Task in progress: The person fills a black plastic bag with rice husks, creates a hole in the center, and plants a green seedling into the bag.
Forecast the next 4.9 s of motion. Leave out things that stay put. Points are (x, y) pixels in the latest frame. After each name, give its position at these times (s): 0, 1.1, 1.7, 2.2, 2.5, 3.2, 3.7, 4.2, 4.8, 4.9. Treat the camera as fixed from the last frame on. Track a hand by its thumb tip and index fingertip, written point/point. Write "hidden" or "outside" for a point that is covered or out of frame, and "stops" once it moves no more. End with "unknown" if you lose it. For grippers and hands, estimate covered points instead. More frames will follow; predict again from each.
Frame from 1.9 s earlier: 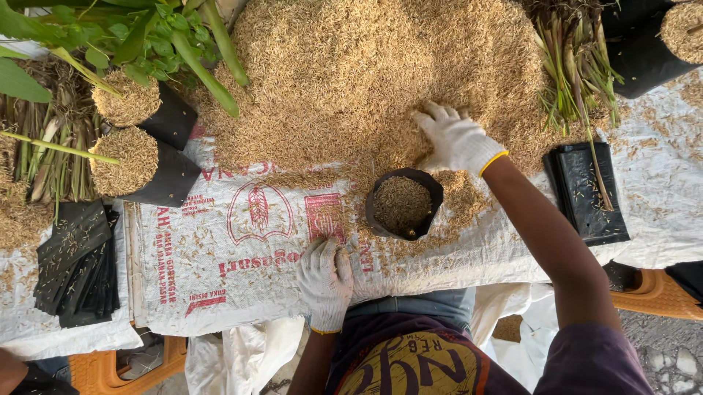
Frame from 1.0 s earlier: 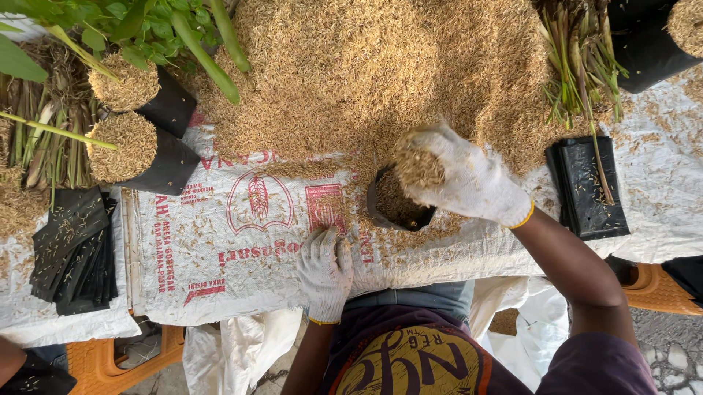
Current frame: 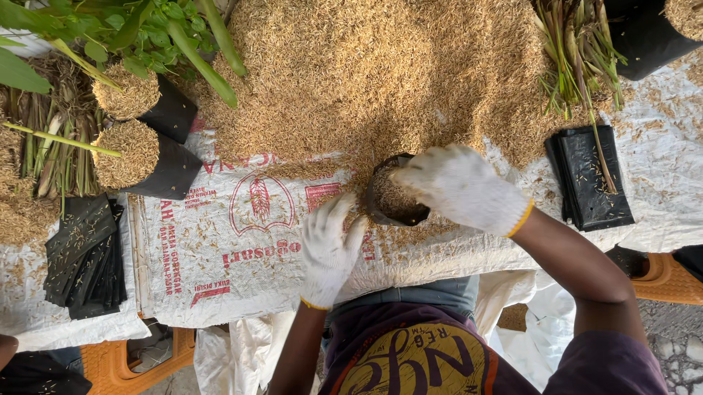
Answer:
left hand: (364, 221)/(355, 197) (379, 212)/(377, 213) (384, 216)/(377, 215) (378, 214)/(377, 219) (376, 211)/(368, 206) (383, 213)/(372, 208) (394, 220)/(388, 224) (423, 235)/(404, 220) (427, 229)/(421, 222) (427, 230)/(422, 223)
right hand: (405, 187)/(409, 181) (412, 201)/(406, 199) (390, 201)/(399, 198) (380, 198)/(386, 195) (389, 198)/(396, 190) (384, 206)/(385, 198) (382, 201)/(389, 200) (392, 199)/(390, 196) (389, 193)/(390, 190) (389, 190)/(388, 189)

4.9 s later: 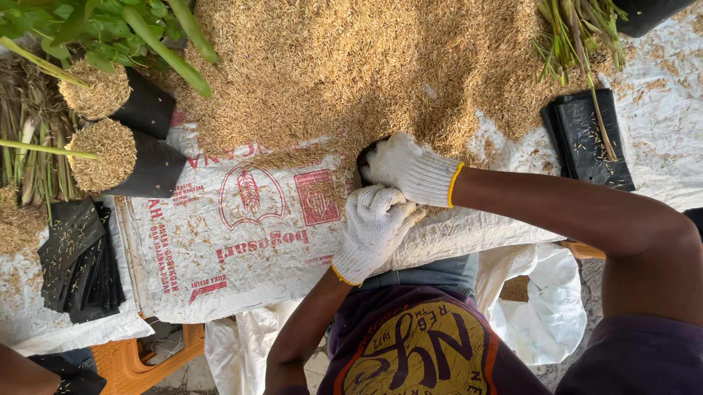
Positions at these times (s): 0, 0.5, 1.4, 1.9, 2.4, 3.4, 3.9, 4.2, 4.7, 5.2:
left hand: (418, 215)/(412, 208) (403, 215)/(398, 206) (383, 199)/(375, 201) (374, 219)/(374, 210) (375, 213)/(363, 208) (356, 162)/(352, 141) (361, 156)/(362, 130) (360, 159)/(357, 133) (363, 157)/(356, 132) (416, 228)/(399, 173)
right hand: (379, 174)/(378, 173) (385, 176)/(390, 180) (385, 177)/(383, 179) (373, 181)/(373, 182) (391, 177)/(386, 175) (386, 190)/(384, 188) (376, 180)/(376, 171) (373, 180)/(373, 172) (382, 183)/(382, 176) (404, 157)/(416, 140)

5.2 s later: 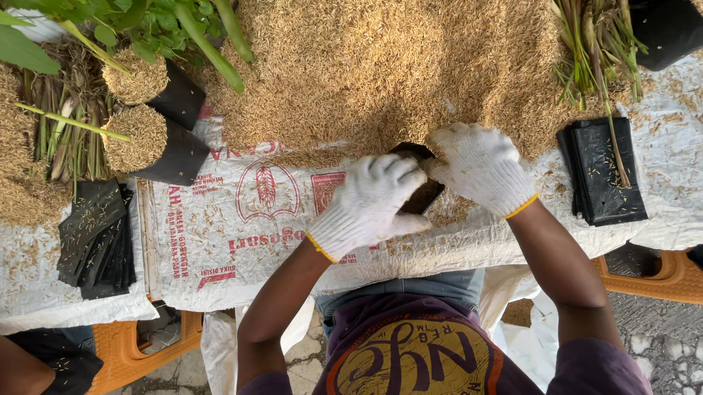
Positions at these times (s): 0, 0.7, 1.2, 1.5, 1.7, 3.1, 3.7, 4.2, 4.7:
left hand: (432, 230)/(419, 176) (428, 219)/(420, 181) (420, 223)/(417, 191) (424, 216)/(417, 195) (425, 214)/(421, 199) (336, 177)/(354, 173) (332, 178)/(357, 169) (364, 196)/(368, 190) (355, 180)/(358, 178)
right hand: (426, 161)/(438, 145) (427, 160)/(426, 151) (432, 164)/(434, 159) (436, 165)/(441, 158) (430, 167)/(430, 161) (412, 165)/(417, 140) (409, 169)/(417, 150) (494, 230)/(514, 231) (477, 213)/(481, 194)

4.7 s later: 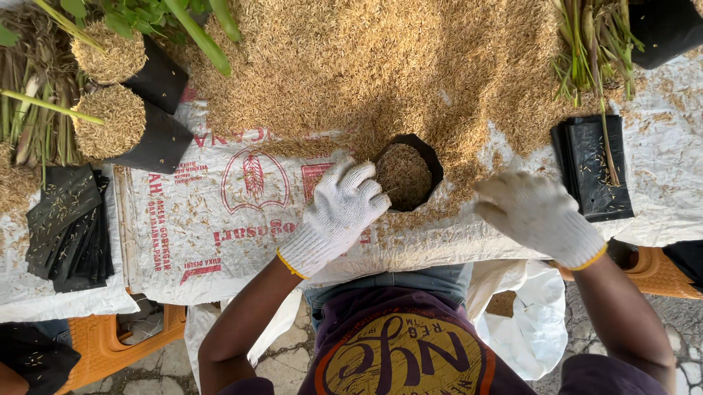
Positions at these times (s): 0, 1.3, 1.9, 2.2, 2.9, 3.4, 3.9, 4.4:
left hand: (348, 173)/(352, 171) (380, 217)/(354, 162) (392, 217)/(358, 168) stops
right hand: (471, 210)/(476, 190) (429, 150)/(435, 94) (400, 136)/(411, 112) (430, 117)/(438, 105) (389, 196)/(388, 153) (418, 149)/(424, 108) (399, 177)/(405, 165) (396, 187)/(395, 175)

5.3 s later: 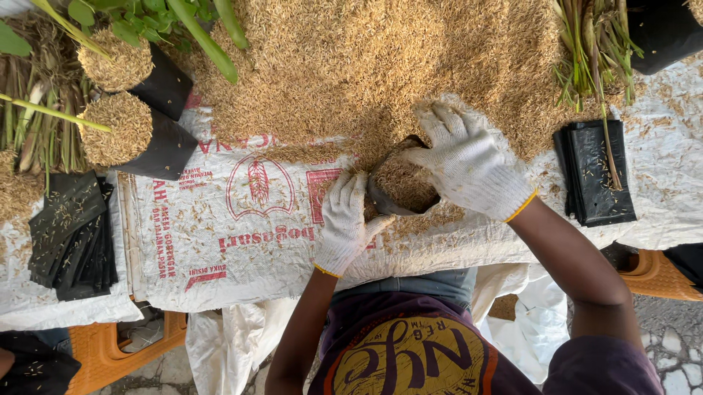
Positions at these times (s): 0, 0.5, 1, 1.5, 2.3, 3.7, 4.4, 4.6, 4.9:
left hand: (392, 222)/(363, 174) (394, 223)/(365, 175) (394, 221)/(365, 175) (394, 222)/(364, 174) (394, 221)/(363, 173) (341, 221)/(329, 205) stops
right hand: (412, 196)/(402, 182) (430, 199)/(412, 180) (421, 201)/(395, 177) (417, 206)/(416, 189) (411, 191)/(410, 186) (596, 36)/(601, 43) (602, 38)/(613, 47) (601, 36)/(616, 41) (605, 30)/(633, 21)

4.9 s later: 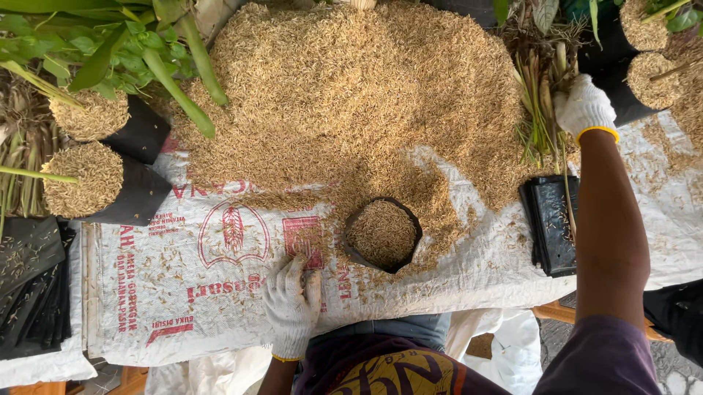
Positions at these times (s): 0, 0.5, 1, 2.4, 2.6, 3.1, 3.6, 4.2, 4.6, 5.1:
green seedling stalk: (566, 82) (571, 80) (571, 90) (453, 207) (413, 220) (408, 207) (404, 230) (408, 226) (402, 233) (402, 231)
left hand: (315, 274)/(299, 258) (315, 273)/(298, 257) (314, 272)/(298, 256) (315, 276)/(298, 261) (317, 277)/(301, 261) (319, 277)/(302, 260) (372, 287)/(324, 234) (373, 267)/(337, 228) (383, 267)/(343, 224) (386, 265)/(342, 224)
right hand: (557, 97)/(581, 90) (562, 103)/(568, 90) (568, 105)/(582, 98) (495, 174)/(494, 177) (422, 213)/(420, 203) (387, 218)/(381, 202) (374, 241)/(371, 232) (379, 238)/(375, 232) (387, 258)/(377, 251) (377, 244)/(371, 234)

